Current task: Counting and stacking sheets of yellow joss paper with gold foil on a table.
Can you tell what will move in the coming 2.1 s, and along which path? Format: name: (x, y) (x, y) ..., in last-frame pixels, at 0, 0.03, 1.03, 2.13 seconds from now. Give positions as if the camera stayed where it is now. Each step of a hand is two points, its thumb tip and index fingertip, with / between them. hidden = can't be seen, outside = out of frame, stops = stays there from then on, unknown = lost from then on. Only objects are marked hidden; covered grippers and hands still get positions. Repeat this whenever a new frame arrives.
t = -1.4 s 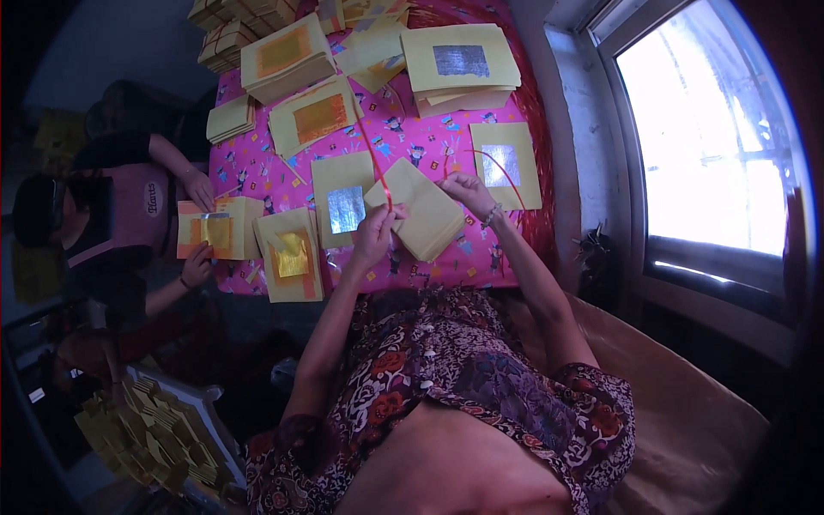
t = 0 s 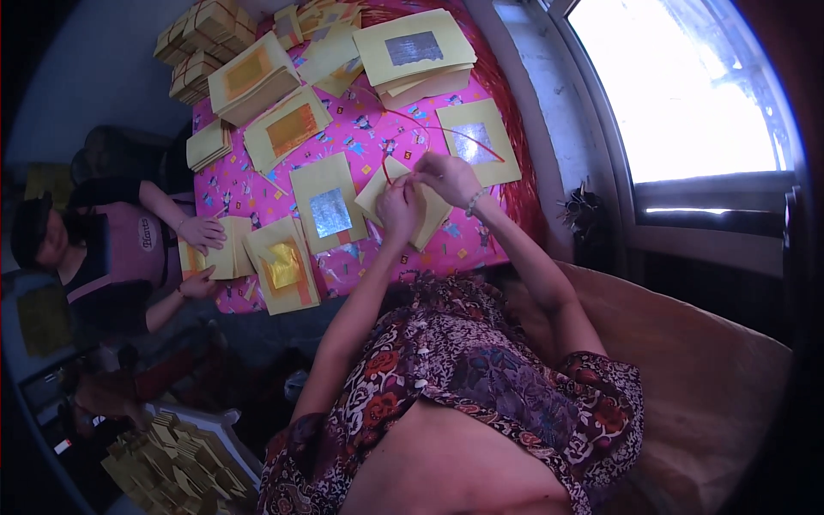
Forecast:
red plastic ribbon: (402, 179) (405, 179) (406, 188) (400, 201)
left hand: (411, 185)/(408, 177) (411, 183)/(410, 176) (417, 183)/(418, 178) (374, 181)/(388, 184)
right hand: (413, 183)/(417, 177) (419, 179)/(424, 173) (425, 183)/(425, 186) (440, 228)/(435, 239)

